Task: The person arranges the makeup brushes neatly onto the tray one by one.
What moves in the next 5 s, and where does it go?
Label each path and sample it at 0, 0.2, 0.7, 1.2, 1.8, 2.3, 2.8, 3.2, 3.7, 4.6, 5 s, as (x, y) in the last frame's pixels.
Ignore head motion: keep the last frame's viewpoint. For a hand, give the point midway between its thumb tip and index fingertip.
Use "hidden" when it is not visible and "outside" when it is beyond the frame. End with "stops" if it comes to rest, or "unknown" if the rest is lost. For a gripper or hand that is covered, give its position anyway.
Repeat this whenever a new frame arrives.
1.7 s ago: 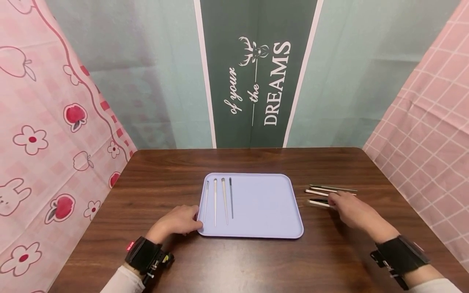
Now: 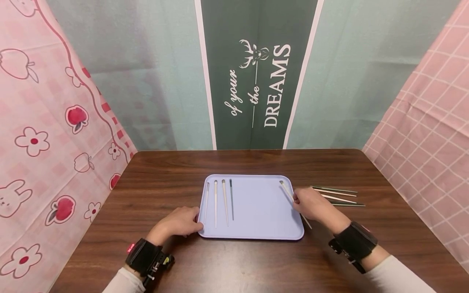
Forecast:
white makeup brush: (295, 203) (290, 203) (277, 199) (268, 196) (255, 196) (247, 197) (243, 197) (241, 198) (240, 200) stops
right hand: (301, 206) (296, 204) (284, 201) (276, 200) (263, 200) (255, 201) (250, 201) (248, 202) (247, 203) (248, 204) (255, 201)

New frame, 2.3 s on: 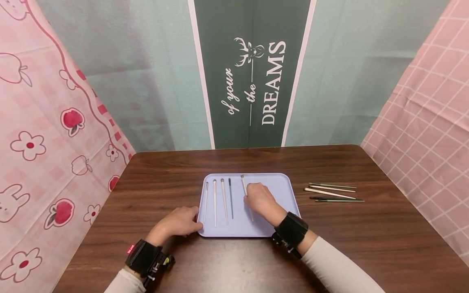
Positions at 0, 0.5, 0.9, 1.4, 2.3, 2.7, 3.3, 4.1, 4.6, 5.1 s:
white makeup brush: (245, 195) (241, 196) (240, 196) (239, 199) stops
right hand: (253, 200) (248, 200) (247, 201) (246, 201) (247, 203) (254, 200) (270, 198) (297, 199) (312, 201) (324, 204)

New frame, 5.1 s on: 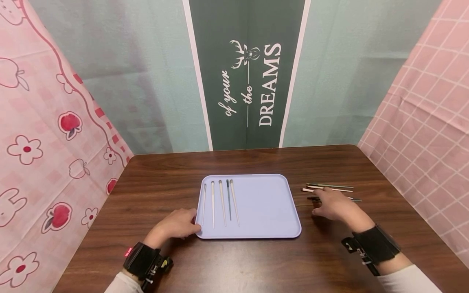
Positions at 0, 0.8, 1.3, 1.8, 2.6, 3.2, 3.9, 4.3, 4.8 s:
dark green makeup brush: (353, 200) (353, 200) (353, 200) (353, 200) (333, 198) (332, 199) (326, 196) (324, 195) (310, 195)
right hand: (321, 204) (335, 206) (340, 203) (343, 202) (344, 203) (347, 202) (346, 204) (341, 201) (332, 198)

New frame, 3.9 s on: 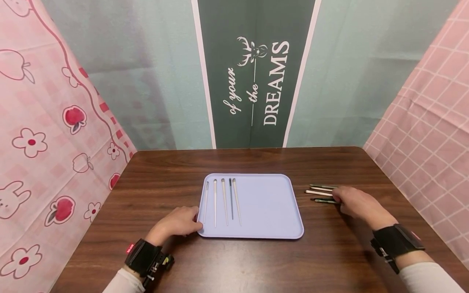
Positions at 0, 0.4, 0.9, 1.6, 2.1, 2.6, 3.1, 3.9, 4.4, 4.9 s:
dark green makeup brush: (338, 202) (335, 201) (326, 197) (305, 196) (294, 198) (281, 195) (274, 195) (259, 196) (251, 199) (245, 200)
right hand: (350, 207) (345, 204) (337, 201) (315, 199) (303, 198) (292, 199) (283, 199) (269, 200) (259, 201) (253, 202)

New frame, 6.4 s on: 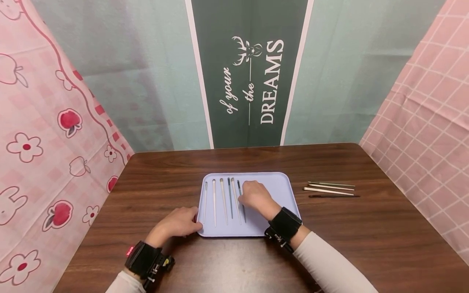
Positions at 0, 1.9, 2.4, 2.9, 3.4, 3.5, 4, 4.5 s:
right hand: (249, 200) (294, 198) (313, 199) (328, 200) (335, 201) (335, 201) (338, 201) (337, 197)

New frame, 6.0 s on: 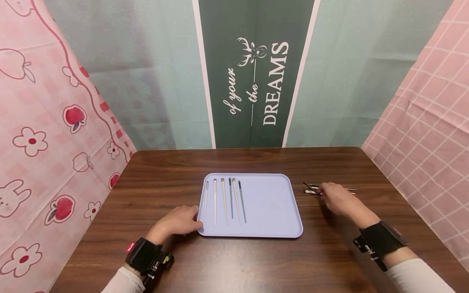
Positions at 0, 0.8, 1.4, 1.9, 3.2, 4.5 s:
black makeup brush: (322, 196) (306, 198) (295, 200) (285, 198) (263, 203) (253, 203)
right hand: (328, 196) (312, 197) (300, 195) (289, 196) (266, 200) (258, 199)

